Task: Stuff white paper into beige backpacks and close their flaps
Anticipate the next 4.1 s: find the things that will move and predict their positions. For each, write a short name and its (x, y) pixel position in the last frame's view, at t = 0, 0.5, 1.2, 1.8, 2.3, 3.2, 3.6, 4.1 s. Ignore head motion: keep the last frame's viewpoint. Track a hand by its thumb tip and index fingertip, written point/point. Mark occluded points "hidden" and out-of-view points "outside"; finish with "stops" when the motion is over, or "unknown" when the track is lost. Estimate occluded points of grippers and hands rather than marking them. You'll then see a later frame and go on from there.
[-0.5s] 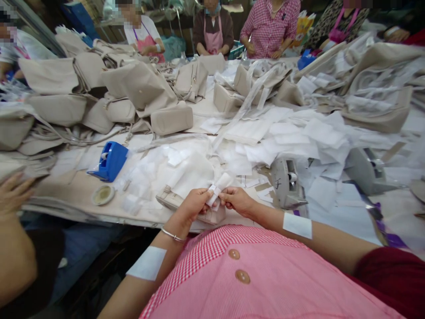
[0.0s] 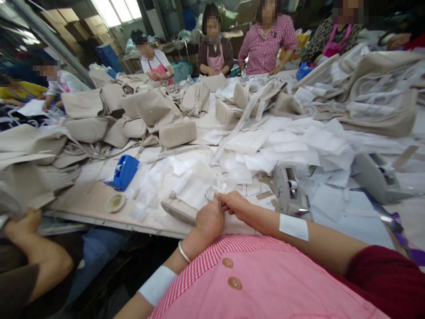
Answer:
beige backpack with white padding: (191, 202) (184, 201) (204, 194) (206, 187) (200, 207) stops
strap in white foam sleeve: hidden hidden hidden (214, 161) (212, 153) (249, 108) (231, 135) hidden
left hand: (221, 208)/(218, 201) (217, 205)/(216, 207) (182, 192)/(183, 206) (214, 153)/(213, 158) (210, 166)/(213, 168) (202, 160)/(203, 157) (205, 172)/(203, 170) (182, 171)/(193, 189)

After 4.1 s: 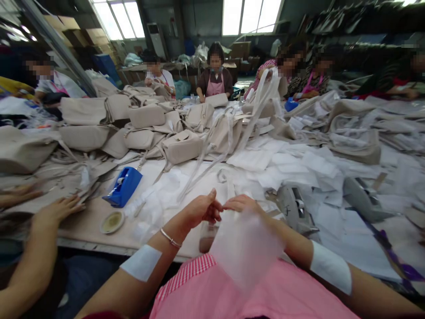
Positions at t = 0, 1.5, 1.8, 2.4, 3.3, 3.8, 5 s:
strap in white foam sleeve: hidden (224, 199) (232, 198) (221, 191) (231, 187) (225, 181) (234, 184)
left hand: (214, 190)/(222, 209) (221, 185)/(223, 186) (231, 187)/(232, 187) (210, 167)/(215, 169) (237, 199)/(236, 204) (230, 197)/(232, 200) (234, 208)/(233, 215)

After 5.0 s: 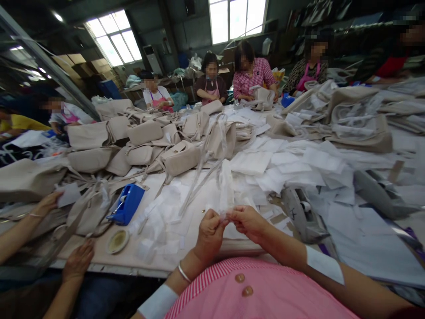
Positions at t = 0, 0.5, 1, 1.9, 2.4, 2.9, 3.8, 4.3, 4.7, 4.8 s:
strap in white foam sleeve: (226, 195) (220, 199) (221, 198) (218, 198) (219, 199) (219, 204) (212, 197) (210, 200) (215, 199) (216, 197)
left hand: (227, 221)/(227, 229) (224, 215)/(221, 223) (222, 212)/(220, 220) (223, 213)/(217, 223) (219, 205)/(216, 213) (223, 209)/(218, 219) (214, 194)/(208, 201) (208, 205)/(206, 206) (212, 193)/(212, 195) (213, 192)/(211, 199)
right hand: (227, 213)/(235, 220) (226, 220)/(231, 228) (225, 222)/(229, 229) (224, 215)/(229, 223) (221, 218)/(226, 222) (221, 206)/(229, 210) (214, 205)/(219, 208) (213, 197)/(219, 200) (215, 196)/(222, 199) (217, 194)/(223, 196)

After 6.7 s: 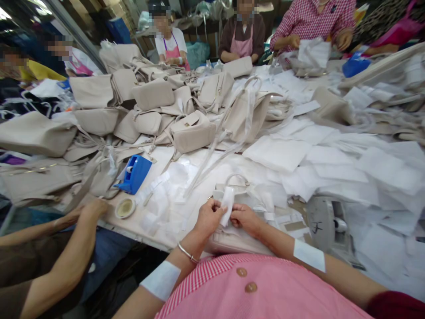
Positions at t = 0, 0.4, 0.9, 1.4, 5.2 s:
beige backpack with white padding: (238, 233) (238, 233) (238, 233) (243, 228) (226, 221)
left hand: (225, 208)/(221, 209) (222, 210)/(219, 205) (230, 207)/(226, 214) (232, 214)/(233, 208) (223, 212)/(222, 209)
right hand: (229, 214)/(228, 216) (228, 203)/(234, 210) (229, 204)/(232, 215) (226, 210)/(221, 207) (284, 218)/(291, 201)

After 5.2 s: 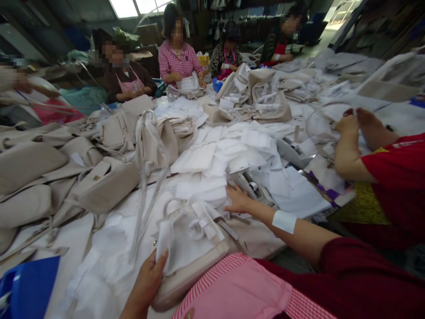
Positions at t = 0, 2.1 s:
right hand: (225, 210)/(224, 193) (227, 169)/(228, 170)

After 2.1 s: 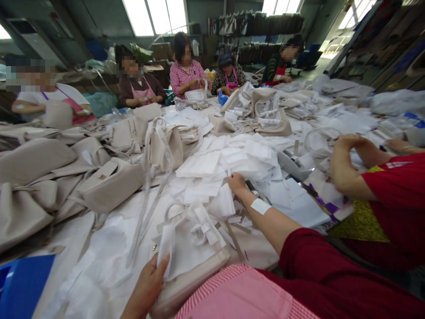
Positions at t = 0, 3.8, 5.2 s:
right hand: (230, 176)/(232, 177) (226, 190)/(227, 186) (232, 190)/(229, 189)

